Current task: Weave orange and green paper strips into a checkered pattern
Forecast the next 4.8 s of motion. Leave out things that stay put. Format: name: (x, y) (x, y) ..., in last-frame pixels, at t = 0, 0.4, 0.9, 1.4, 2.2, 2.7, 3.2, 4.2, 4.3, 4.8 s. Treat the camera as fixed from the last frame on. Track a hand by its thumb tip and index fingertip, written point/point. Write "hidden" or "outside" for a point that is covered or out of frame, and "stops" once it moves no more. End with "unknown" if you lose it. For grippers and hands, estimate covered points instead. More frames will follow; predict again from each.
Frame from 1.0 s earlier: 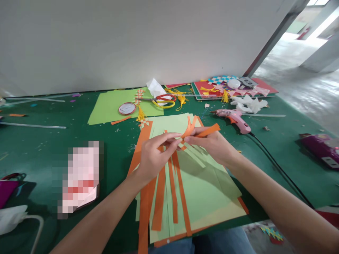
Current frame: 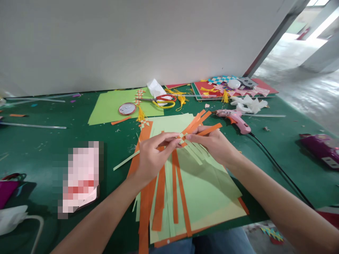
left hand: (179, 141)/(180, 138) (179, 141)/(179, 136) (173, 135)/(173, 137) (173, 134)/(173, 137) (179, 139)/(178, 136) (181, 141)/(179, 138) (181, 139)/(180, 138) (180, 142)/(181, 132) stops
right hand: (185, 136)/(189, 140) (186, 136)/(189, 140) (182, 139)/(185, 145) (182, 140)/(186, 147) (186, 136)/(188, 141) (185, 134)/(189, 142) (187, 134)/(191, 143) (184, 136)/(189, 141) (184, 138)/(189, 142) (184, 137)/(185, 141)

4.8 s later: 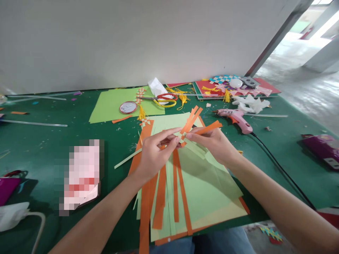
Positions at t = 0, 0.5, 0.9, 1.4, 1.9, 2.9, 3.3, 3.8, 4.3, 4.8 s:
left hand: (180, 140)/(182, 129) (180, 140)/(182, 131) (180, 140)/(183, 132) (179, 144)/(187, 133) (182, 145)/(189, 136) (181, 145)/(188, 136) (181, 145)/(189, 136) (180, 145)/(187, 140) stops
right hand: (186, 136)/(186, 140) (186, 135)/(188, 140) (186, 135)/(191, 140) (190, 133)/(195, 138) (189, 132)/(193, 137) stops

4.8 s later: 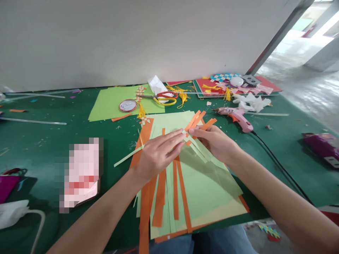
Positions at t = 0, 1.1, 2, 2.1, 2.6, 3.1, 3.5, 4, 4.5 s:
orange and green woven paper strips: (188, 135) (187, 137) (184, 137) (184, 137) (184, 137) (183, 139) (182, 138) (181, 137) (184, 135)
left hand: (181, 144)/(188, 138) (179, 139)/(182, 139) (181, 137)/(180, 146) (181, 137)/(179, 147) (182, 138)/(181, 148) (182, 137)/(181, 148) (180, 136)/(179, 147) (180, 136)/(179, 144) (180, 143)/(186, 130)
right hand: (189, 131)/(191, 135) (187, 133)/(192, 138) (189, 133)/(194, 141) (189, 133)/(194, 141) (189, 130)/(194, 139) (186, 138)/(198, 145) (185, 140)/(191, 146) (184, 142)/(187, 149) (187, 138)/(189, 143)

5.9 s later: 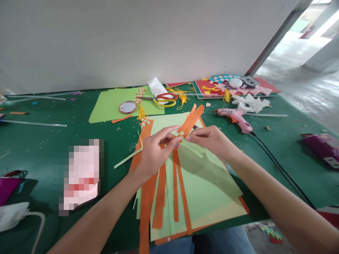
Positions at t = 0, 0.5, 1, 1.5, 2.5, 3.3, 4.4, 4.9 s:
left hand: (181, 140)/(181, 128) (182, 140)/(181, 130) (182, 140)/(181, 129) (182, 139)/(181, 132) (179, 138)/(181, 133) (180, 138)/(179, 129) (179, 133)/(179, 142) (181, 136)/(180, 145)
right hand: (185, 138)/(186, 145) (185, 139)/(186, 145) (185, 139)/(187, 145) (185, 137)/(196, 145) (185, 134)/(203, 144) (185, 139)/(187, 146) (194, 128)/(192, 113) (184, 135)/(189, 145)

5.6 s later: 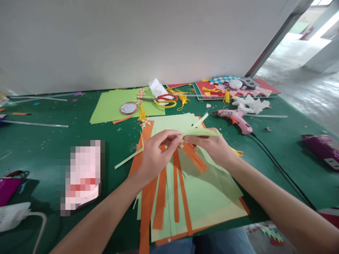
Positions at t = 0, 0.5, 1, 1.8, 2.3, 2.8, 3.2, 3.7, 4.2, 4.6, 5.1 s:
left hand: (180, 139)/(181, 137) (181, 139)/(180, 139) (182, 139)/(181, 141) (178, 137)/(182, 147) (186, 144)/(185, 147) (186, 142)/(175, 151) (185, 141)/(175, 150) (189, 148)/(182, 153) (191, 146)/(167, 155) (188, 142)/(165, 153) (188, 144)/(175, 156)
right hand: (184, 140)/(186, 141) (183, 140)/(182, 142) (185, 140)/(185, 139) (188, 136)/(187, 138) (190, 133)/(189, 137) (186, 137)/(188, 142) (187, 134)/(190, 140) (186, 135)/(187, 139) (185, 135)/(190, 143) (185, 139)/(186, 145) (185, 139)/(188, 144)

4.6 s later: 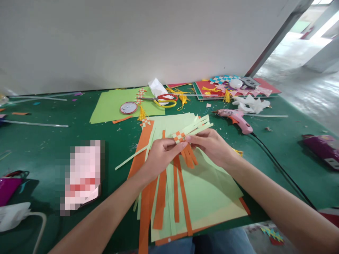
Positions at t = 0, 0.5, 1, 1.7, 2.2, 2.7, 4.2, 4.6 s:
orange and green woven paper strips: (182, 138) (182, 138) (182, 139) (183, 138) (184, 139) (183, 139) (187, 156) (187, 156)
left hand: (188, 142)/(165, 152) (188, 144)/(175, 156) (181, 139)/(178, 146) (181, 138)/(178, 146) (183, 140)/(180, 147) (182, 140)/(179, 148) (182, 170)/(184, 159) (183, 155)/(189, 151)
right hand: (185, 139)/(186, 145) (185, 139)/(188, 143) (185, 140)/(186, 145) (186, 136)/(192, 143) (184, 139)/(185, 144) (183, 140)/(184, 147) (203, 138)/(197, 133) unknown

